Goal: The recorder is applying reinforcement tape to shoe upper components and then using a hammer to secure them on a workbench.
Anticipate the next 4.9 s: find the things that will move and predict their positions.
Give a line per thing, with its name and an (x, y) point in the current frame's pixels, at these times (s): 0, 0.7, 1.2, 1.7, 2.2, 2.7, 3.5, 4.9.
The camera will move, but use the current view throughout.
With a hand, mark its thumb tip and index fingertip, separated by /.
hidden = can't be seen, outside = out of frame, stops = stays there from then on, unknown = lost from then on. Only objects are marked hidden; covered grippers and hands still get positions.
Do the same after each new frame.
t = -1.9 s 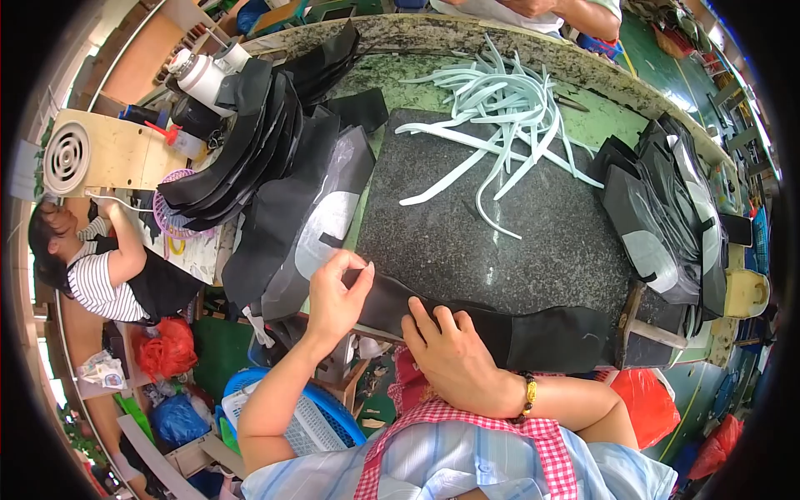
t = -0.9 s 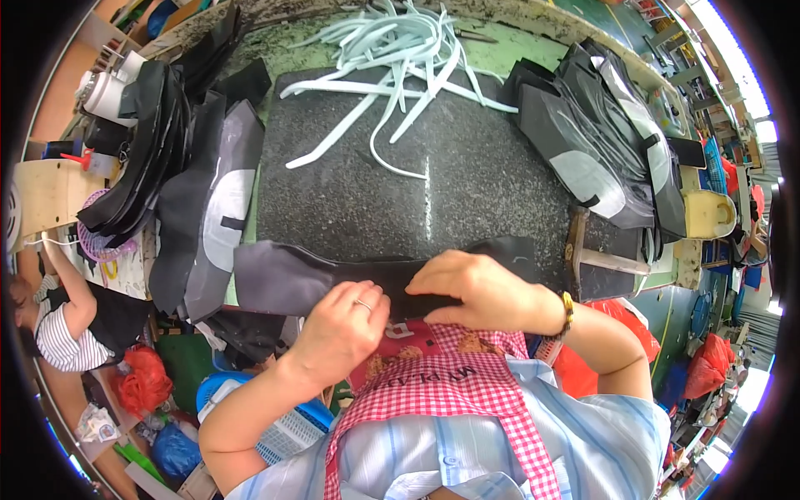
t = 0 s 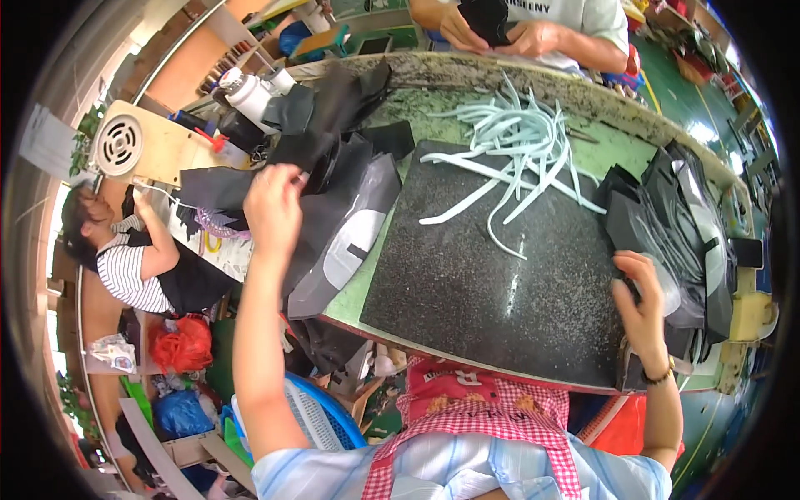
black shoe upper piece: (344, 231) (335, 209) (509, 307) (524, 330) (524, 330) (524, 330) (515, 307) (518, 309)
pale blue tape strip: (481, 169) (473, 162) (604, 163) (532, 267) (554, 263) (667, 320) (548, 339) (515, 320)
left hand: (302, 179)/(295, 174) (328, 251)/(319, 223) (487, 364)/(502, 343) (539, 290)/(530, 279) (538, 275)/(538, 266) (496, 324)/(506, 277) (456, 340)/(466, 323) (513, 373)/(513, 331)
right hand: (615, 291)/(619, 263) (468, 168)/(468, 155) (616, 152)/(601, 150) (543, 275)/(535, 275) (567, 266)/(548, 268) (694, 286)/(685, 270) (539, 336)/(532, 333) (571, 324)/(577, 310)

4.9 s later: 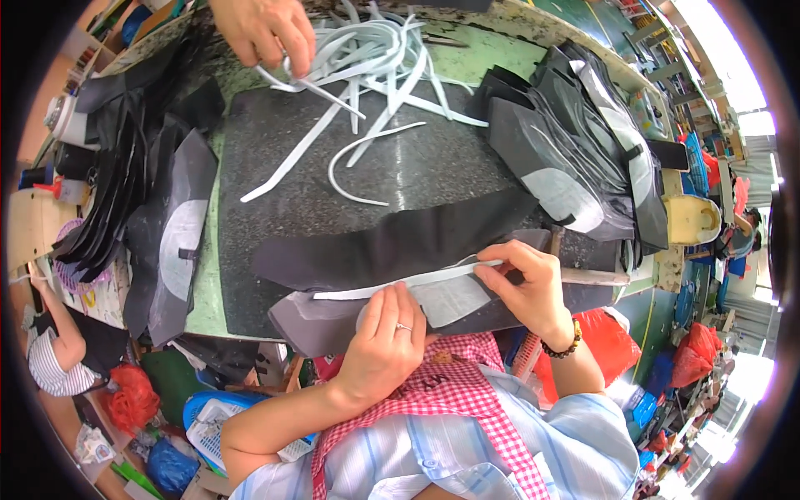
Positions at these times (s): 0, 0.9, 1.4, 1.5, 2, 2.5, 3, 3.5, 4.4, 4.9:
black shoe upper piece: (406, 269) (422, 282) (430, 296) (429, 299) (412, 306) (392, 317) (386, 315) (395, 322) (391, 321) (385, 318)
pale blue tape strip: (406, 281) (410, 291) (328, 305) (327, 308) (337, 311) (322, 298) (319, 293) hidden hidden hidden
left hand: (424, 338)/(408, 295) (418, 289)/(415, 216) (428, 311)/(439, 284) (431, 309)/(437, 286) (417, 349)/(433, 329) (332, 339)/(343, 311) (324, 342)/(308, 295) (274, 269)/(272, 279) (273, 275)/(264, 279) (375, 359)/(382, 332)
right hand: (477, 274)/(481, 255) (490, 298)/(479, 283) (511, 256)/(505, 233) (508, 263)/(494, 234) (449, 328)/(432, 277) (368, 340)/(353, 299) (361, 322)/(341, 292) (367, 352)/(342, 317) (347, 338)/(303, 295) (439, 363)/(404, 333)

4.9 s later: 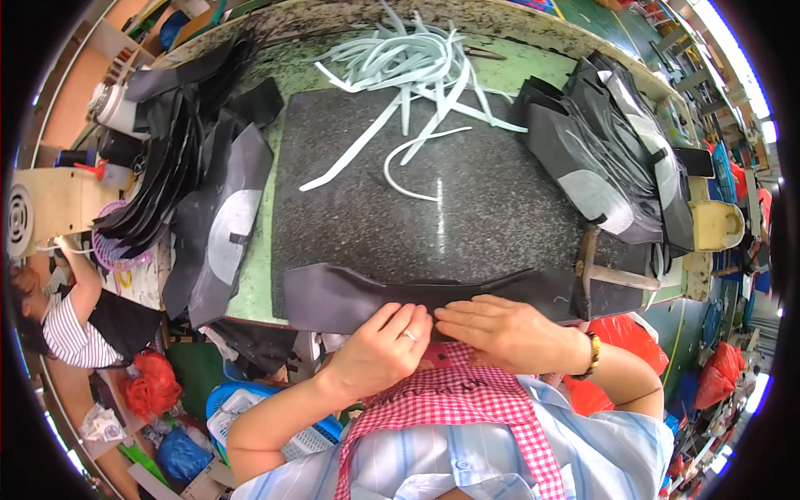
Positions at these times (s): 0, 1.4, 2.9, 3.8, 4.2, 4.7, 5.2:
black shoe upper piece: (431, 297) (169, 153) (169, 153) hidden hidden hidden hidden
black shoe upper piece: (220, 225) (268, 234) (430, 272) (432, 266) (438, 266) (428, 280) (434, 295)
pale blue tape strip: (362, 140) (372, 115) (422, 293) (425, 284) (435, 281) (413, 294) (355, 296)
left hand: (414, 346)/(423, 320) (298, 303)/(283, 289) (358, 299)/(359, 297) (443, 335)/(429, 302) (452, 336)/(444, 286) (438, 346)/(440, 295) (454, 313)/(466, 293)
right hand: (476, 352)/(445, 320) (379, 120)/(380, 115) (449, 304)/(448, 290) (455, 286)/(465, 274) (498, 272)/(506, 259) (491, 277)/(514, 239) (504, 308)/(504, 281)

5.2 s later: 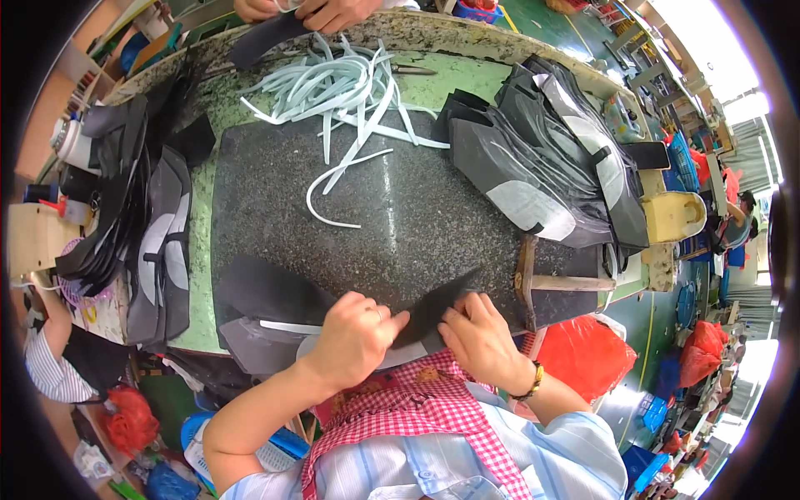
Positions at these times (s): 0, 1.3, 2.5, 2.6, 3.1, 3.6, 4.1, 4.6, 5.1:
black shoe upper piece: (369, 322) (368, 338) (363, 342) (364, 342) (373, 334) (358, 335) (402, 325) (412, 323) (355, 306)
left hand: (392, 339)/(402, 318) (306, 370)/(292, 331) (250, 314)/(236, 315) (248, 311)/(237, 314) (270, 331)/(259, 307) (330, 377)/(341, 355) (315, 352)/(296, 334) (281, 308)/(274, 313) (331, 326)/(338, 310)
right hand: (445, 328)/(442, 302) (335, 352)/(322, 313) (335, 399)/(302, 343) (335, 399)/(300, 342) (334, 376)/(300, 332) (417, 376)/(380, 350) (386, 365)/(357, 333) (343, 353)/(305, 323) (576, 236)/(582, 208)

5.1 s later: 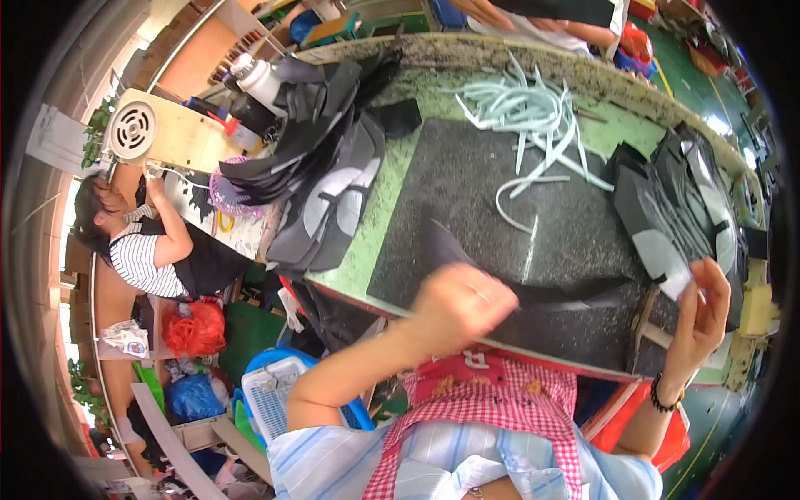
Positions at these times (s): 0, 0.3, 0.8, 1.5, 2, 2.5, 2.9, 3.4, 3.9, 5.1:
black shoe upper piece: (506, 297) (301, 145) (320, 143) (320, 143) (320, 143) hidden hidden hidden hidden hidden
black shoe upper piece: (325, 194) (325, 194) (336, 185) (488, 263) (521, 303) (518, 298) (519, 297) (525, 304) (523, 301) (531, 324)
pale blue tape strip: (500, 189) (500, 189) (507, 185) (555, 162) (575, 330) (522, 312) (521, 307) (526, 307) (523, 309) (482, 294)
left hand: (483, 305)/(496, 292) (315, 160)/(304, 145) (320, 202)/(314, 186) (461, 311)/(471, 290) (521, 366)/(525, 334) (449, 301)/(444, 296) (460, 301)/(462, 296) (520, 364)/(518, 320) (503, 356)/(521, 320) (539, 342)/(558, 321)
right hand: (688, 289)/(698, 265) (634, 275)/(635, 246) (523, 183)/(523, 176) (554, 145)/(552, 144) (588, 327)/(579, 332) (533, 324)/(537, 316) (531, 313)/(544, 309) (576, 325)/(582, 317) (579, 320)/(603, 307) (602, 342)/(586, 319)

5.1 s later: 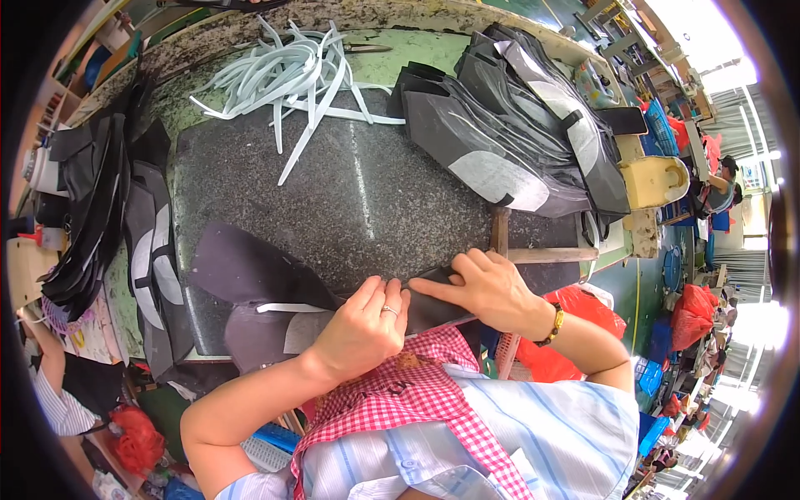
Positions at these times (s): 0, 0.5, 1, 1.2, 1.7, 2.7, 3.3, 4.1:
black shoe upper piece: (369, 306) (353, 307) (340, 312) (343, 308) (340, 315) (343, 320) (334, 323) (334, 313)
pale blue tape strip: (294, 307) (267, 294) (282, 291) (287, 291) hidden hidden hidden hidden
left hand: (388, 320)/(397, 290) (303, 339)/(305, 310) (289, 341)/(276, 297) (294, 345)/(272, 294) (295, 348)/(270, 314) (233, 291)/(221, 283) (236, 292)/(223, 295) (317, 359)/(324, 331)
right hand: (461, 288)/(430, 273) (396, 336)/(371, 300) (324, 319)/(312, 279) (317, 316)/(303, 279) (323, 348)/(291, 314) (318, 373)/(283, 315) (318, 375)/(274, 308) (385, 375)/(347, 337)

